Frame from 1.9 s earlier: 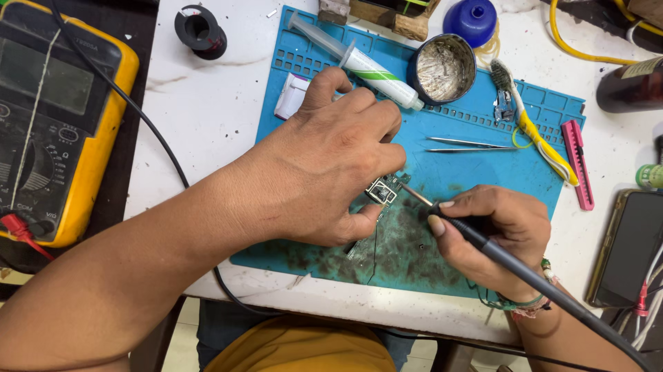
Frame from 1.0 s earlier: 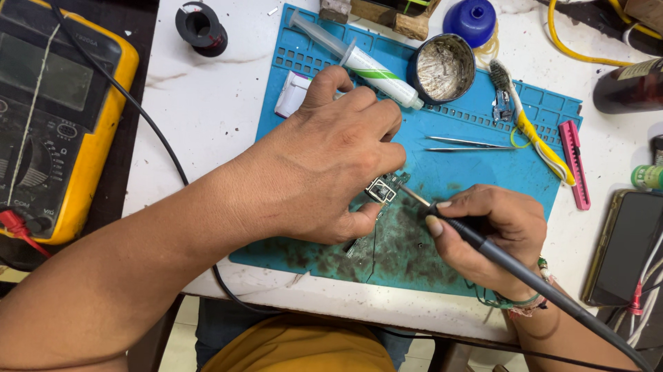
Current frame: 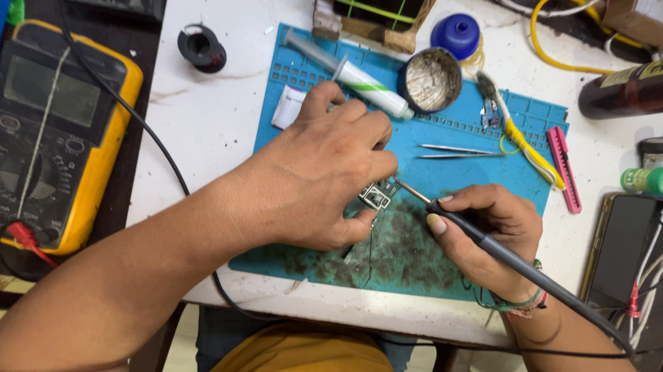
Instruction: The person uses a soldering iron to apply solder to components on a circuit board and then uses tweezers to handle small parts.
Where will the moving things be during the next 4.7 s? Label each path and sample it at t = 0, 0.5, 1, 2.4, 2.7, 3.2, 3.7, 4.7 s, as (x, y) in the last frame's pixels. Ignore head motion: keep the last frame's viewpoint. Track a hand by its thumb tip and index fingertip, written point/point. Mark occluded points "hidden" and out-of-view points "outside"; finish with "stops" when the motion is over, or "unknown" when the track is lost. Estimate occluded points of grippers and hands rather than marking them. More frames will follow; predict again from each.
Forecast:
grey and black soldering iron: (512, 261) (505, 279) (500, 278) stops
right hand: (438, 221)/(449, 206) (421, 234)/(434, 224) (417, 235)/(430, 224) stops

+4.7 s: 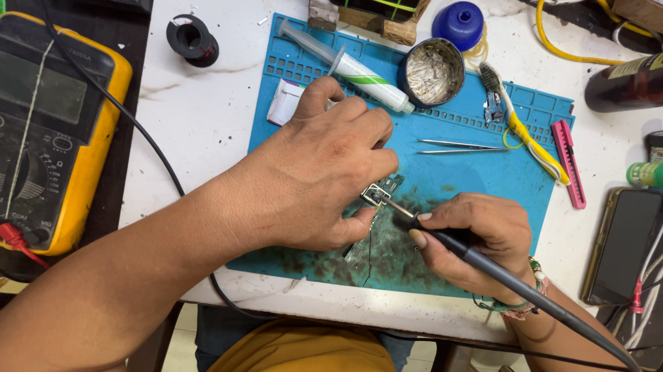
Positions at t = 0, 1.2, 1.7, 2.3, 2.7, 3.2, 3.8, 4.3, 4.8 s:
grey and black soldering iron: (502, 276) (504, 277) (516, 273) (516, 273) (508, 271) stops
left hand: (365, 211)/(368, 174) (367, 217)/(364, 178) (366, 211)/(350, 166) (344, 223)/(359, 166) (349, 232)/(370, 170) (348, 231)/(371, 170) (349, 234)/(373, 174) (349, 234)/(369, 176) (355, 229)/(371, 173)
right hand: (418, 232)/(429, 220) (419, 235)/(431, 223) (440, 226)/(453, 217) (435, 229)/(450, 220) (426, 228)/(439, 217) stops

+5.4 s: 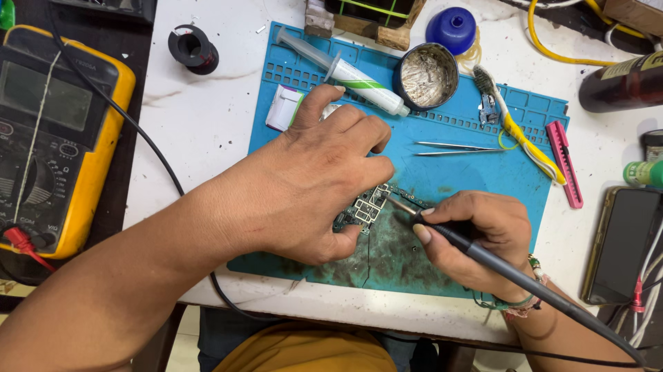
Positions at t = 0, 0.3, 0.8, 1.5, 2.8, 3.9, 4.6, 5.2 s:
grey and black soldering iron: (502, 268) (502, 268) (501, 267) (500, 270) (499, 269) (520, 272) (506, 273) (493, 271)
small green circuit board with metal frames: (367, 207) (366, 207) (367, 207) (367, 208) (367, 208) (374, 198) (383, 207) (378, 210)
left hand: (349, 232)/(361, 180) (348, 233)/(361, 181) (349, 235)/(359, 181) (349, 234)/(360, 182) (349, 234)/(360, 183) (372, 225)/(356, 167) (368, 236)/(370, 187) (354, 229)/(355, 189)
right hand: (421, 228)/(434, 217) (421, 229)/(433, 217) (421, 228)/(432, 216) (420, 232)/(429, 220) (421, 233)/(429, 221) (443, 228)/(454, 220) (424, 234)/(436, 223) (414, 240)/(424, 226)

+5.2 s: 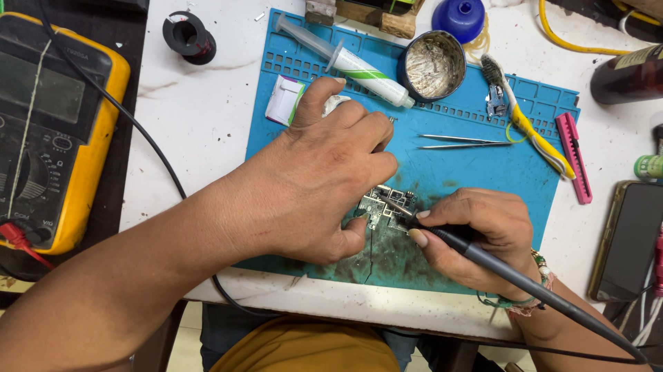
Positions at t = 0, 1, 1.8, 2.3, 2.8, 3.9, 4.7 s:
grey and black soldering iron: (499, 268) (498, 270) (504, 268) (502, 269) (500, 269) (529, 276) (513, 270)
small green circuit board with metal frames: (381, 205) (381, 204) (381, 204) (382, 205) (382, 204) (390, 190) (388, 176)
left hand: (355, 224)/(357, 182) (357, 225)/(361, 181) (359, 224)/(361, 180) (359, 225)/(361, 183) (357, 224)/(361, 180) (367, 212)/(363, 178) (361, 207)/(375, 154)
right hand: (418, 234)/(428, 221) (416, 236)/(425, 222) (419, 229)/(431, 218) (417, 230)/(429, 218) (417, 232)/(428, 218) (448, 226)/(460, 221) (428, 226)/(440, 216)

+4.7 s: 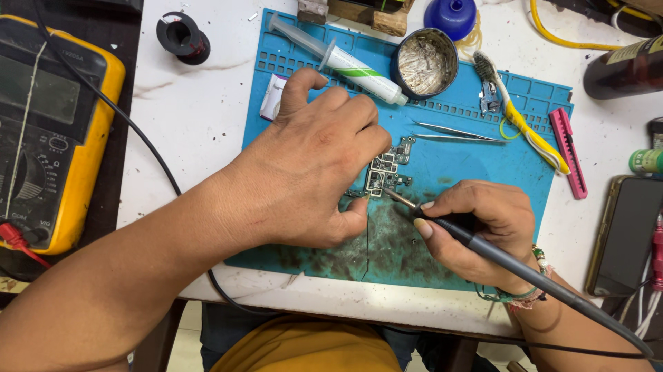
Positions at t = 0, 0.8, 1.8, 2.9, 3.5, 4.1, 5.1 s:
grey and black soldering iron: (507, 262) (505, 261) (506, 261) (520, 269) (526, 261) (520, 260) (517, 259)
small green circuit board with metal frames: (381, 172) (381, 173) (383, 174) (378, 176) (378, 186) stops
left hand: (355, 203)/(368, 150) (354, 204)/(368, 152) (356, 206)/(369, 155) (350, 197)/(385, 164) (368, 207)/(387, 162) (359, 201)/(365, 167) (359, 197)/(363, 164)
right hand: (422, 221)/(434, 211) (419, 221)/(430, 209) (419, 221)/(430, 211) (435, 226)/(447, 224) (437, 216)/(451, 212) (433, 215)/(447, 210) (431, 216)/(444, 211)

